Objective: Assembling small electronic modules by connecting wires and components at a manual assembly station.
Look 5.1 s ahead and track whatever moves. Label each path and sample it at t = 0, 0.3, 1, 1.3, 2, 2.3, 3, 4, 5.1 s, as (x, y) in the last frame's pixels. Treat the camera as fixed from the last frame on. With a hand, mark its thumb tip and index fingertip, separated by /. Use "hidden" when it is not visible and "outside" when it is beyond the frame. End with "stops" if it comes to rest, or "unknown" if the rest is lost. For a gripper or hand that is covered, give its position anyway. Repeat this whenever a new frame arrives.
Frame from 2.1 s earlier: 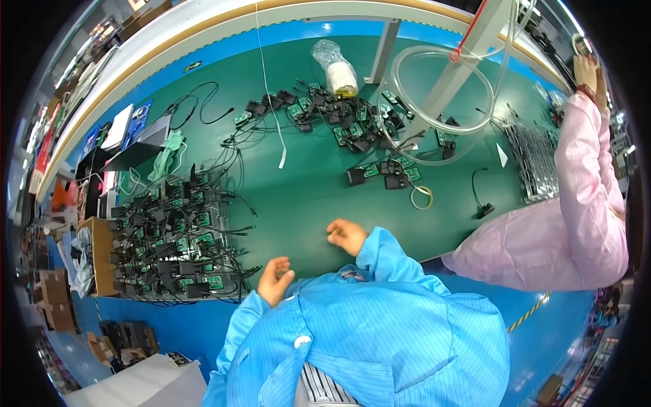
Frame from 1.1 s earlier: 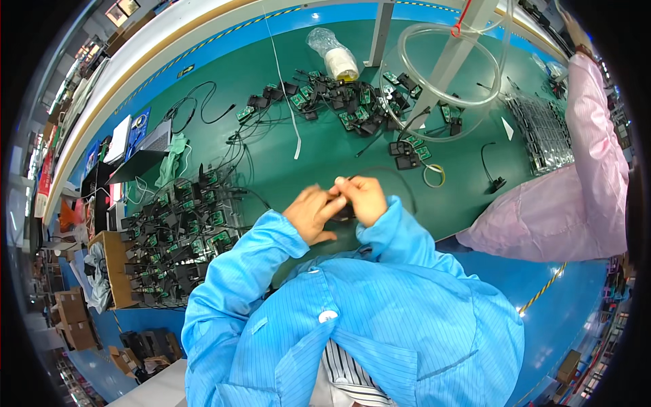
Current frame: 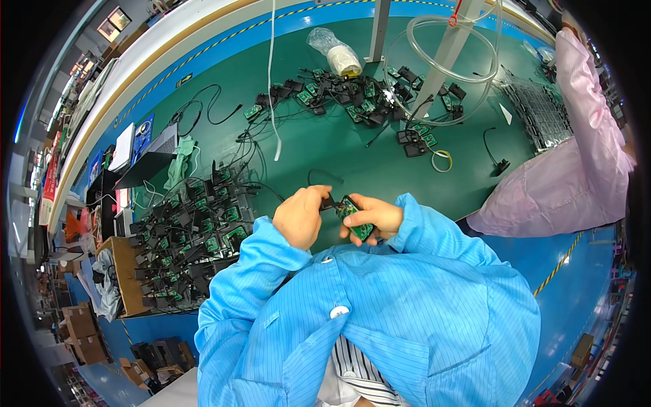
black display module with green board and cable: (346, 214) (346, 201) (340, 215) (342, 213) (329, 216) (332, 190) (327, 196) (315, 209) (328, 242)
long white tape strip: (271, 81) (271, 81) (271, 81) (271, 81) (271, 81) (271, 81) (271, 81) (313, 70) (322, 91)
left hand: (315, 211)/(325, 194) (334, 212)/(333, 194) (330, 206)/(331, 196) (330, 206)/(332, 195) (318, 211)/(318, 200) (324, 191)/(326, 179) (340, 208)/(328, 186) (309, 197)/(315, 191) (327, 246)/(340, 220)
right hand: (347, 224)/(338, 212) (342, 218)/(354, 183) (351, 234)/(341, 193) (356, 238)/(341, 193) (336, 239)/(324, 194) (338, 220)/(329, 172) (339, 201)/(335, 179) (317, 148)/(319, 145) (341, 213)/(322, 208)

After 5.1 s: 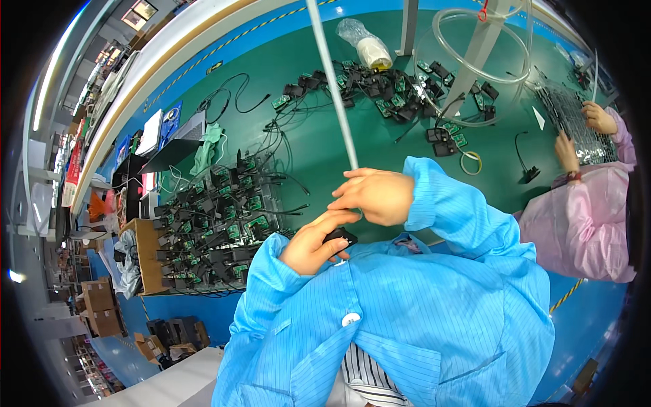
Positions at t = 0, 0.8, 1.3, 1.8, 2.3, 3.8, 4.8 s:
black display module with green board and cable: (340, 238) (313, 227) (331, 228) (333, 229) (331, 229) (339, 229) (332, 249)
long white tape strip: (334, 86) (341, 101) (354, 103) (351, 102) (343, 107) (369, 106) (406, 77)
left hand: (341, 241)/(356, 216) (317, 217)/(325, 203) (325, 210)/(336, 205) (325, 211)/(335, 207) (338, 215)/(337, 209) (321, 207)/(341, 205) (327, 236)/(337, 225)
right hand: (357, 209)/(337, 202) (360, 206)/(364, 202) (353, 217)/(362, 217) (349, 222)/(362, 220) (349, 217)/(358, 218) (360, 205)/(363, 203) (384, 178)/(386, 178)

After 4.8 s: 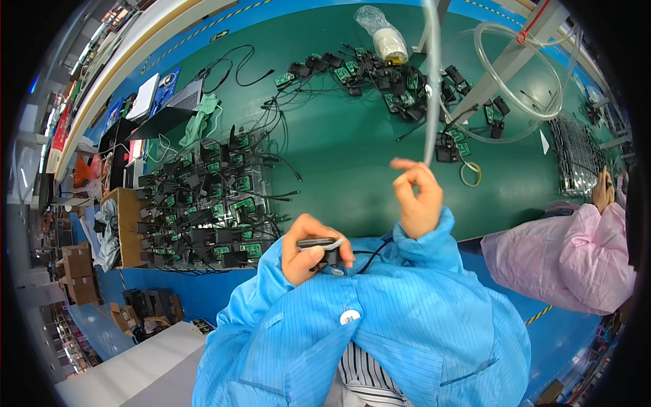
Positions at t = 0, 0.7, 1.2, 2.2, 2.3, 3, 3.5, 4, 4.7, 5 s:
black display module with green board and cable: (324, 254) (353, 253) (322, 203) (340, 211) stops
long white tape strip: (433, 86) (309, 97) (391, 77) (425, 45) (401, 51) (376, 69) (374, 49) (373, 40) (331, 74) (387, 80)
black display module with green board and cable: hidden hidden hidden (357, 58) (357, 58) (348, 114) (351, 115) (350, 113) (349, 188) (358, 196)
black display module with green board and cable: hidden hidden hidden (341, 90) (336, 104) (310, 143) stops
left hand: (324, 244)/(335, 232) (366, 253)/(384, 219) (314, 182)/(323, 175) (355, 104)/(358, 94) (344, 120)/(345, 111) (351, 148)/(353, 136) (352, 131)/(347, 116) (337, 120)/(339, 103) (334, 196)/(334, 180) (349, 207)/(344, 188)
right hand: (389, 187)/(391, 187) (363, 231)/(339, 186) (419, 180)/(420, 162) (403, 192)/(401, 188) (402, 189)/(399, 186) (415, 206)/(411, 201) (423, 187)/(420, 183) (436, 169)/(441, 144) (369, 200)/(382, 165) (356, 215)/(394, 202)

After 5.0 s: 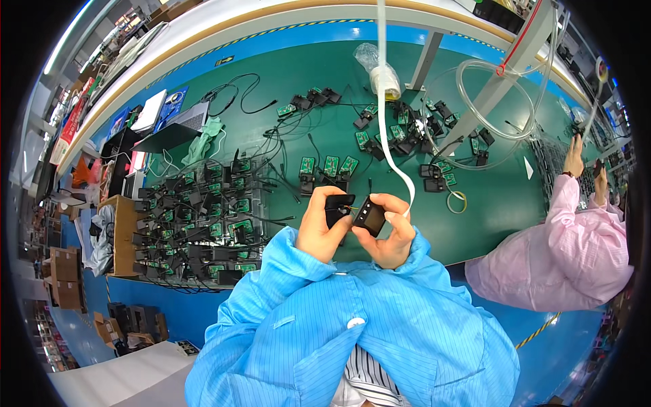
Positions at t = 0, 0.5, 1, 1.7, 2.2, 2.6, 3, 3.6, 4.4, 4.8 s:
long white tape strip: (381, 112) (349, 116) (335, 109) (362, 110) (349, 121) (365, 124) (357, 124) (389, 125) (404, 129) (383, 131)
black display module with green board and cable: (354, 213) (340, 225) (345, 216) (316, 213) (330, 234) (333, 236) (333, 235) (329, 237) (340, 233) (321, 232)
left hand: (345, 223)/(342, 206) (333, 217)/(329, 207) (351, 225)/(342, 201) (326, 215)/(315, 197) (336, 227)/(334, 211) (340, 230)/(339, 211) (342, 230)/(339, 211) (329, 225)/(333, 217) (333, 218)/(349, 217) (307, 209)/(327, 210)
right hand: (352, 229)/(386, 214) (342, 255)/(358, 229) (340, 237)/(361, 220) (375, 226)/(378, 206) (358, 228)/(345, 213) (355, 228)/(348, 189) (352, 224)/(352, 190) (351, 226)/(357, 225) (358, 222)/(353, 203) (359, 188)/(355, 164)

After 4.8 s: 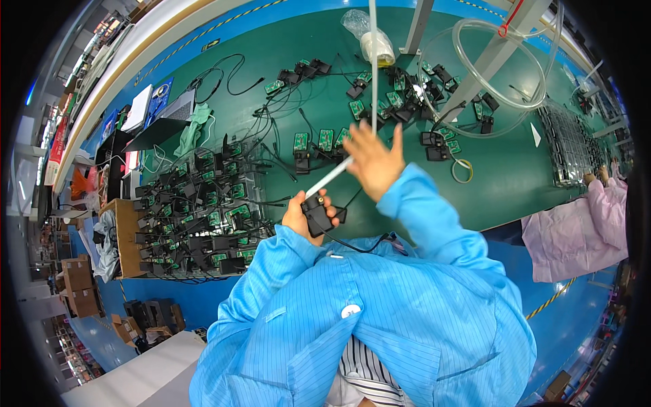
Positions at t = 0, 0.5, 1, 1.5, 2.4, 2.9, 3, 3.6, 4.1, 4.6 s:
long white tape strip: (374, 102) (366, 105) (396, 106) (335, 104) (328, 104) (342, 95) (326, 108) (329, 116) (364, 91) (359, 81)
black display module with green board and cable: (316, 216) (336, 212) (336, 216) (321, 219) (326, 226) (333, 236) (337, 239) (277, 183) (341, 199) (342, 199)
left hand: (299, 192)/(321, 191) (340, 220)/(340, 201) (336, 225)/(335, 204) (315, 200)/(328, 201) (320, 212)/(331, 209) (344, 234)/(329, 191) (351, 241)/(345, 200) (263, 170)/(272, 154) (326, 191)/(320, 186) (302, 160)/(293, 149)
right hand: (353, 164)/(347, 140) (378, 194)/(358, 164) (386, 205)/(348, 154) (350, 209)/(347, 206) (353, 209)/(352, 213) (337, 232)/(351, 148) (353, 225)/(334, 164) (390, 165)/(405, 133) (426, 166)/(445, 139) (435, 157)/(452, 133)

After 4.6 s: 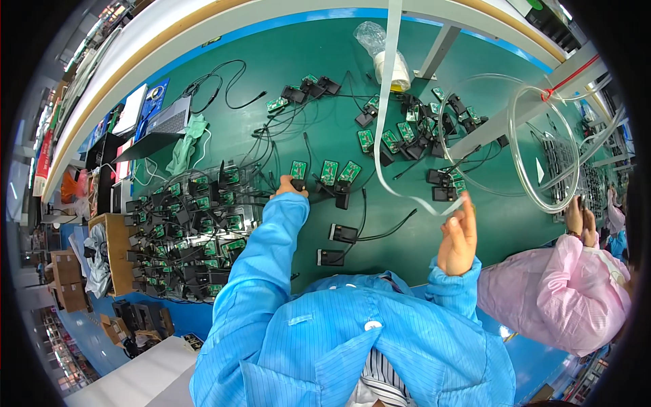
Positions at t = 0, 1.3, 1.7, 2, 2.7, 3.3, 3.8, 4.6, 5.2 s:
long white tape strip: (380, 122) (358, 157) (397, 131) (366, 147) (381, 167) (411, 171) (361, 166) (376, 176) (371, 170)
black display module with green board and cable: (297, 178) (363, 291) (357, 305) (355, 327) (350, 339) (355, 337) (344, 330) (352, 343) (340, 331)
left hand: (305, 189)/(296, 176) (337, 251)/(353, 240) (341, 262)/(330, 242) (351, 274)/(339, 250) (336, 266)/(335, 245) (362, 278)/(353, 248) (347, 278)/(342, 253) (357, 288)/(353, 265) (346, 275)/(344, 258)
right hand: (451, 221)/(471, 193) (374, 264)/(400, 226) (366, 273)/(405, 235) (359, 282)/(407, 254) (353, 307)/(368, 303) (343, 297)/(370, 267) (384, 280)/(399, 252) (364, 288)/(373, 248) (371, 279)/(372, 269)

